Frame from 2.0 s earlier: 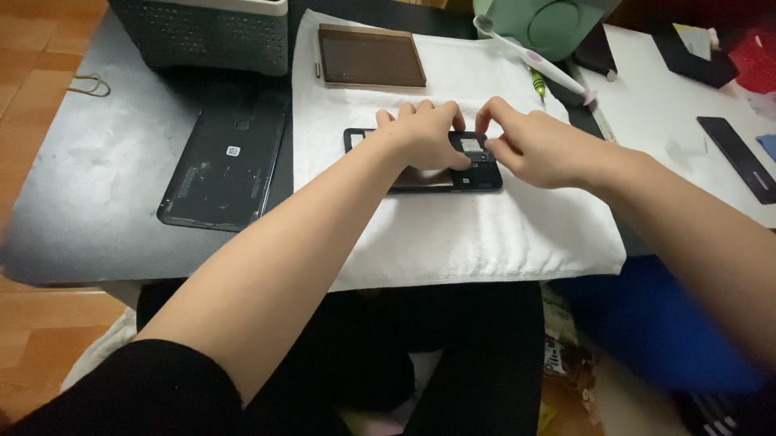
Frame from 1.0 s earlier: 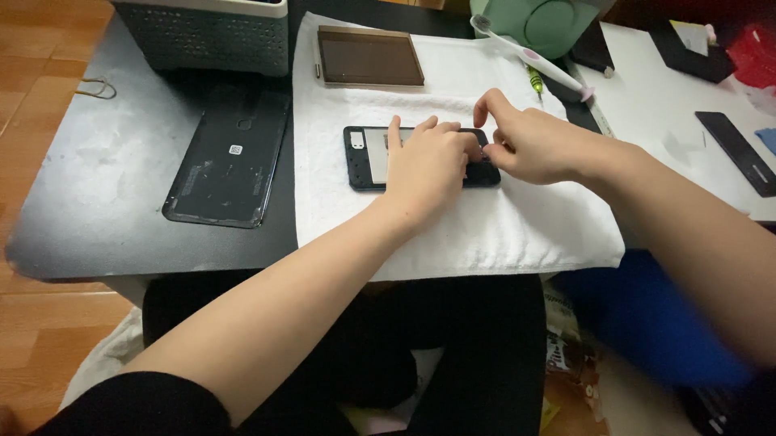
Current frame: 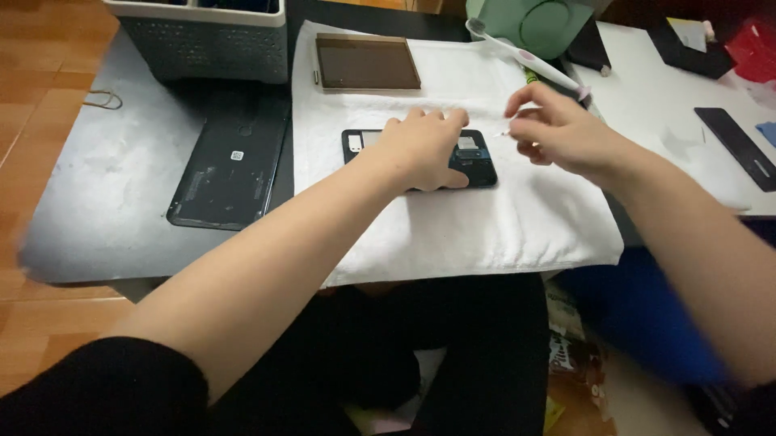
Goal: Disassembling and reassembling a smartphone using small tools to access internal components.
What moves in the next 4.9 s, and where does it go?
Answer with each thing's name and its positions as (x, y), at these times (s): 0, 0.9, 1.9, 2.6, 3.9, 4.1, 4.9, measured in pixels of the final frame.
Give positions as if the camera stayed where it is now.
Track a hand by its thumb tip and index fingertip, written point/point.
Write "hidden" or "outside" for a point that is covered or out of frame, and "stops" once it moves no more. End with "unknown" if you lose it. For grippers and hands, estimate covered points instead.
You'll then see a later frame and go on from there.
opened black smartphone: (420, 160) (424, 110) (402, 131) (407, 103) (406, 156) stops
small silver screwdriver: (509, 133) hidden hidden (528, 153) (492, 163) (491, 162) (476, 157)
left hand: (463, 183)/(459, 125) (453, 108)/(493, 111) (425, 137)/(432, 138) (465, 73)/(462, 50) (446, 125)/(447, 122) stops
right hand: (510, 130)/(508, 118) (532, 152)/(514, 158) (533, 151)/(515, 157) (516, 159)/(511, 156) (482, 169)/(477, 155) (479, 167)/(476, 155) (478, 157)/(472, 153)

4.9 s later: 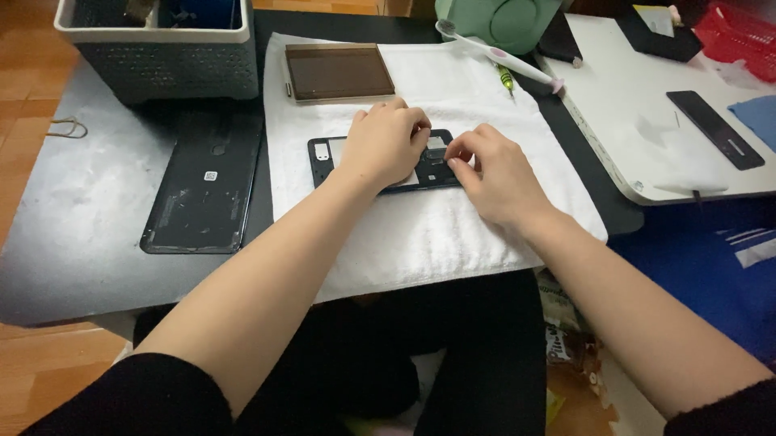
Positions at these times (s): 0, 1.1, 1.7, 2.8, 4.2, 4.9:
small silver screwdriver: (453, 161) hidden hidden (490, 148) hidden hidden
right hand: (456, 161)/(449, 157) (452, 187)/(453, 160) (456, 179)/(461, 170) (443, 167)/(481, 165) (453, 165)/(475, 168) (446, 165)/(462, 175)

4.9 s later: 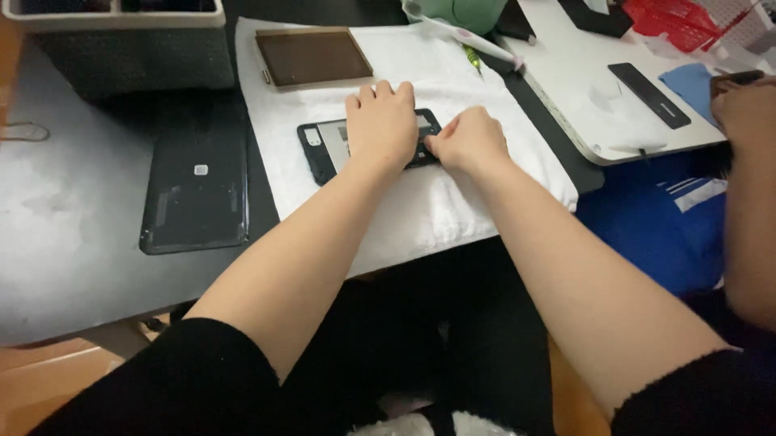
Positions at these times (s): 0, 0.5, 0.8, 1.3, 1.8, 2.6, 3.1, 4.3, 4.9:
opened black smartphone: (372, 145) (373, 145) (374, 146) (379, 134) (370, 129) (356, 95) (328, 84) (373, 157) (374, 155)
tiny screw: hidden hidden hidden hidden hidden (417, 134) (417, 134) (295, 62) hidden
left hand: (403, 124)/(402, 104) (404, 113)/(406, 113) (418, 140)/(390, 112) (430, 142)/(409, 110) (401, 126)/(407, 127) (363, 97)/(388, 98) (355, 83)/(372, 76) (399, 137)/(410, 108) (433, 177)/(411, 70)
right hand: (431, 143)/(449, 150) (444, 142)/(441, 140) (441, 140)/(440, 137) (447, 135)/(452, 126) (456, 143)/(453, 143) (456, 148)/(452, 149) (434, 137)/(426, 132) (297, 62)/(296, 64) (421, 69)/(406, 75)

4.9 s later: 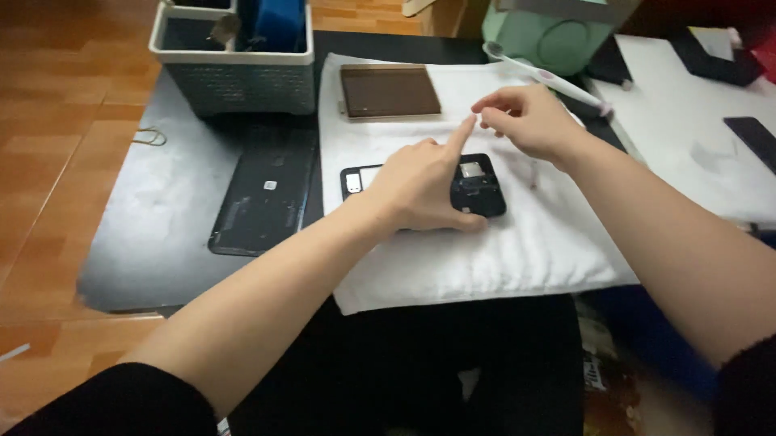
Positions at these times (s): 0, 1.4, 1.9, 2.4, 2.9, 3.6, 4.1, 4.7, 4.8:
small silver screwdriver: hidden hidden (523, 152) (529, 157) (522, 149) (513, 138) stops
left hand: (480, 224)/(474, 115) (492, 206)/(477, 151) (439, 220)/(434, 195) (414, 197)/(399, 173) (449, 165)/(410, 149) (429, 184)/(410, 164) (449, 175)/(418, 165) (460, 162)/(447, 126) (455, 155)/(445, 121)
right hand: (487, 114)/(472, 117) (540, 137)/(529, 118) (529, 158)/(521, 150) (525, 166)/(513, 148) (541, 138)/(526, 141) (523, 116)/(519, 132) (513, 128)/(510, 146) (512, 133)/(507, 144) (508, 133)/(501, 138)

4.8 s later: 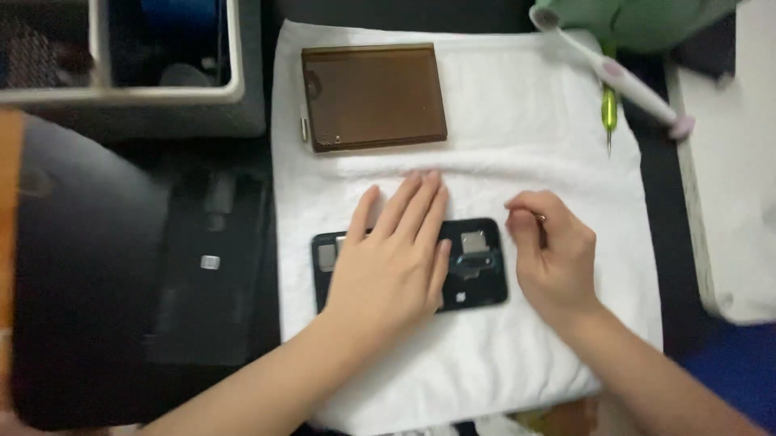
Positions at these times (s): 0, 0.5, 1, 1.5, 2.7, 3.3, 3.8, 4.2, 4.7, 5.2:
small silver screwdriver: (533, 217) (522, 215) (511, 213) (501, 211) (492, 245) (483, 249) (488, 252) hidden hidden hidden
left hand: (447, 244)/(442, 186) (469, 256)/(469, 176) (467, 215)/(467, 150) (433, 264)/(425, 210) (420, 284)/(420, 237) (422, 280)/(419, 234) (421, 280)/(420, 234) (420, 283)/(419, 238) (451, 377)/(458, 315) outside/(470, 418)
right hand: (523, 209)/(513, 208) (524, 230)/(520, 225) (511, 200)/(505, 194) (488, 207)/(491, 212) (485, 234)/(486, 240) (481, 245)/(494, 247) (490, 250)/(498, 259) (469, 246)/(471, 226) (480, 257)/(471, 242) (486, 258)/(474, 237)

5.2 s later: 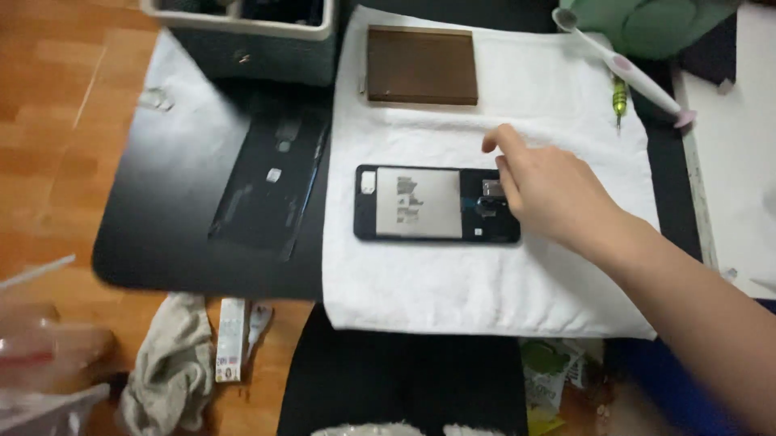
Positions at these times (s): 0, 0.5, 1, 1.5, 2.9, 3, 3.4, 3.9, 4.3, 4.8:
left hand: (442, 316)/(480, 252) (491, 255)/(518, 221) outside/(588, 398) (438, 182)/(438, 163) (432, 186)/(436, 172) stops
right hand: (503, 168)/(494, 154) (507, 164)/(499, 153) (507, 173)/(505, 162) (502, 151)/(498, 167) (510, 182)/(497, 166) (509, 185)/(496, 172) (507, 183)/(506, 175) (491, 191)/(494, 182) (495, 184)/(500, 188) (505, 181)/(505, 186)

